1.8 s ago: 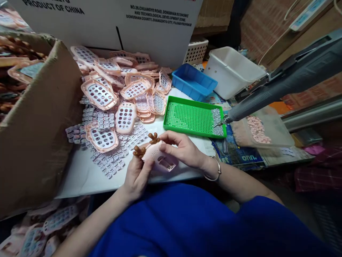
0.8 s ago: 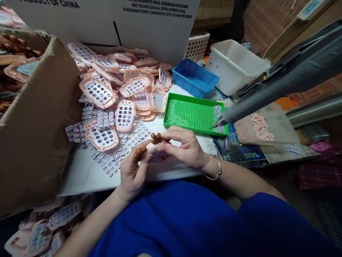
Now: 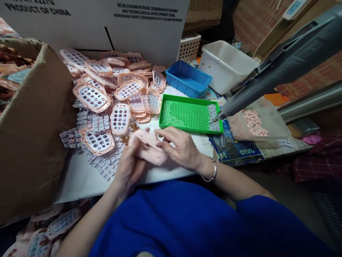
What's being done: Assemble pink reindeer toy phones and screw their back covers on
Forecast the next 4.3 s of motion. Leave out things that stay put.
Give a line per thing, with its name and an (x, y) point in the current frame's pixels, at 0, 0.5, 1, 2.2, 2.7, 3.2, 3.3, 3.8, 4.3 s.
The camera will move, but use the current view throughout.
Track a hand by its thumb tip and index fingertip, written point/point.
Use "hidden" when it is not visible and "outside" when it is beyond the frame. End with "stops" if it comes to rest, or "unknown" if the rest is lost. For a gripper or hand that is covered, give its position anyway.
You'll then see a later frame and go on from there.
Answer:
pink reindeer toy phone: (148, 146) (140, 138) (158, 134) (161, 137) (165, 151) (168, 151) stops
gray electric screwdriver: (281, 68) (281, 68) (281, 68) (281, 68) (246, 65) (224, 78) (224, 79) (271, 63) (226, 82)
left hand: (140, 135)/(146, 133) (151, 141)/(149, 129) (161, 153)/(149, 127) (157, 148)/(157, 135) (170, 143)/(164, 138) (176, 142)/(170, 139) (176, 141)/(169, 138) (175, 140)/(167, 137) (173, 141)/(166, 137)
right hand: (157, 145)/(152, 136) (159, 151)/(155, 137) (166, 137)/(159, 134) (259, 93)/(250, 82) (207, 92)/(211, 81) (188, 95)/(195, 89) (187, 96)/(195, 91) (201, 94)/(206, 80) (160, 120)/(170, 119)

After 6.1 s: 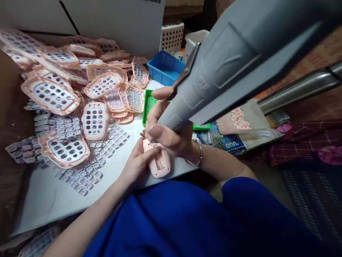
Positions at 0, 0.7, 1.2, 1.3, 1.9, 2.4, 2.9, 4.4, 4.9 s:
pink reindeer toy phone: (157, 157) (155, 160) (153, 153) (151, 147) (143, 142) (142, 142) (145, 143) (142, 140) (142, 141)
gray electric screwdriver: (235, 68) (272, 43) (209, 75) (210, 75) (278, 56) (246, 88) (209, 92) (224, 92) (200, 100)
left hand: (162, 147)/(155, 138) (162, 148)/(155, 141) (158, 152)/(158, 142) (156, 145)/(153, 133) (143, 138)/(142, 126) (141, 138)/(141, 127) (145, 139)/(144, 126) (149, 141)/(144, 126) (149, 141)/(143, 124)
right hand: (138, 125)/(146, 110) (162, 106)/(164, 102) (173, 92)/(182, 84) (174, 92)/(182, 87) (182, 110)/(188, 86) (162, 136)/(168, 129) (156, 143)/(162, 130) (142, 147)/(146, 142) (154, 150)/(152, 119)

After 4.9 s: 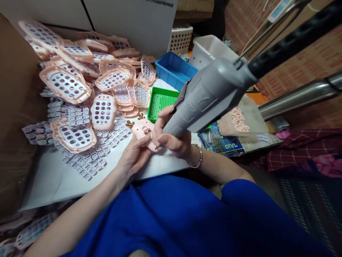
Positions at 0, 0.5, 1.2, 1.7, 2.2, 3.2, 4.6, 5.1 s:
pink reindeer toy phone: (146, 134) (139, 133) (138, 133) (132, 136) (141, 140) (113, 146) outside hidden
gray electric screwdriver: (206, 96) (268, 65) stops
left hand: (152, 135)/(148, 119) (134, 129)/(138, 116) (136, 134)/(126, 126) (137, 142)/(121, 127) (142, 138)/(133, 129) (107, 142)/(125, 133) outside/(46, 239) (27, 236)/(41, 230)
right hand: (162, 136)/(160, 112) (160, 154)/(156, 123) (151, 143)/(148, 127) (147, 143)/(139, 131) (145, 129)/(140, 124) (133, 138)/(126, 134) (127, 155)/(131, 151) (126, 144)/(125, 147)

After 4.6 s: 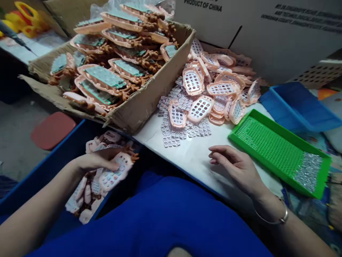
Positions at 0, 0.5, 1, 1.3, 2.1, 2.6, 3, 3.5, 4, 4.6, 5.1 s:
pink reindeer shell with circuit board: hidden hidden hidden hidden hidden hidden (167, 66) (197, 132) (191, 139) (188, 141) (190, 144)
left hand: (122, 171)/(133, 163) (129, 153)/(131, 155) (177, 112)/(172, 94) (176, 111)/(170, 96) (217, 119)/(218, 124) (218, 116)/(217, 119) (183, 79)/(205, 87) (198, 115)/(212, 112) (193, 123)/(205, 119) (191, 125)/(202, 122) (196, 129)/(204, 124)
right hand: (210, 153)/(206, 152) (211, 144)/(205, 145) (195, 119)/(193, 124) (198, 105)/(196, 107) (140, 4)/(143, 3) unknown

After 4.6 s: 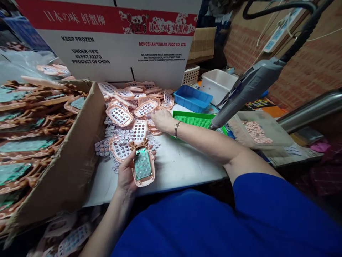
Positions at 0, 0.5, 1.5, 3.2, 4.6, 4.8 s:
pink reindeer shell with circuit board: (143, 165) (147, 165) (147, 166) (186, 159) (178, 156) (178, 155)
right hand: (156, 118)/(154, 119) (158, 119)/(156, 122) (157, 112)/(152, 112) (191, 139)/(166, 143) (175, 178)/(168, 144) (177, 178)/(169, 143)

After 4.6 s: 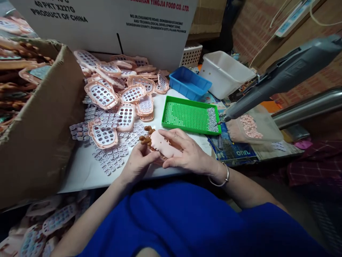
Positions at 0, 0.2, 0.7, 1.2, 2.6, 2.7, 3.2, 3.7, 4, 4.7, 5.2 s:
pink reindeer shell with circuit board: (165, 146) (165, 144) (160, 140) (160, 138) (158, 140) (157, 138) (155, 135) (157, 128) (161, 130) (155, 118) (148, 131)
left hand: (163, 151)/(162, 140) (164, 150)/(163, 133) (159, 145)/(160, 133) (156, 144)/(155, 129) (153, 146)/(150, 133) (153, 145)/(149, 132) (154, 141)/(150, 125) (159, 138)/(153, 117) (155, 142)/(154, 126) (152, 131)/(154, 123) (154, 128)/(158, 123)
right hand: (159, 169)/(155, 132) (161, 169)/(156, 131) (160, 161)/(160, 128) (160, 134)/(158, 130) (159, 139)/(158, 133) (159, 137)/(159, 134) (157, 140)/(155, 128) (160, 132)/(157, 119) (163, 129)/(163, 121) (169, 121)/(168, 110) (153, 146)/(152, 136)

